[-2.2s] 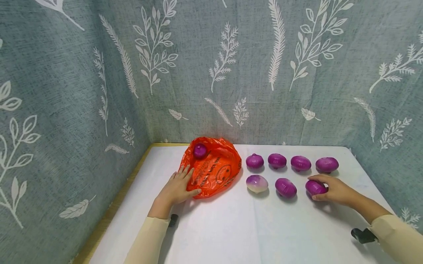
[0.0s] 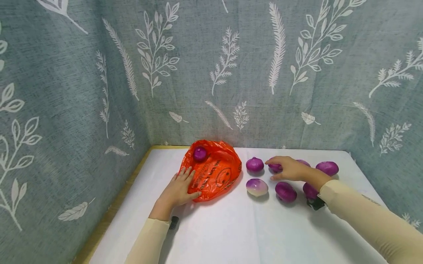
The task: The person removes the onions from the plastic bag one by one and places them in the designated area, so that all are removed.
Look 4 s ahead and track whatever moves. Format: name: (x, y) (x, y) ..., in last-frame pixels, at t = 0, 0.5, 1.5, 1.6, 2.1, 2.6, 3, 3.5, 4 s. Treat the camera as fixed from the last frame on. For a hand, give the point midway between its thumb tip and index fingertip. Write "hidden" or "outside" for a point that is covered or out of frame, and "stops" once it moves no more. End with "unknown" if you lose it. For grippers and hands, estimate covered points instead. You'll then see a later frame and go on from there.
right hand: (262, 171) (244, 169) (213, 165) (210, 164) (201, 158) (193, 154) (191, 156) (190, 157) (188, 160)

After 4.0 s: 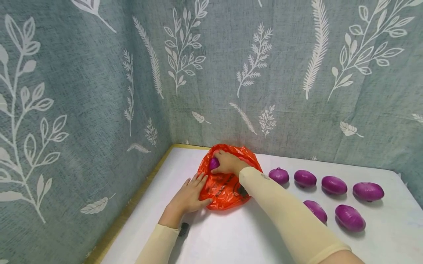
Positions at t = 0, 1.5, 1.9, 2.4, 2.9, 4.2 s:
purple onion: (215, 164) (222, 173) (227, 174) (232, 175) (242, 176) (273, 184)
right hand: (207, 163) (213, 170) (217, 172) (222, 174) (232, 175) (261, 183)

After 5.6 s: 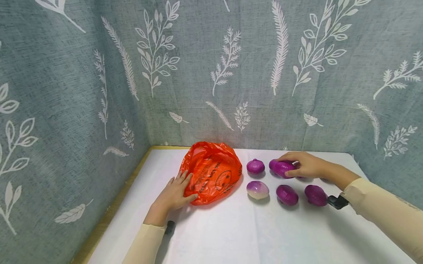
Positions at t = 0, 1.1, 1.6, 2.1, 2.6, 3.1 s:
purple onion: (285, 169) (310, 173) (322, 177) (333, 182) (341, 188) (345, 196)
right hand: (274, 167) (300, 170) (311, 173) (323, 177) (331, 183) (335, 191)

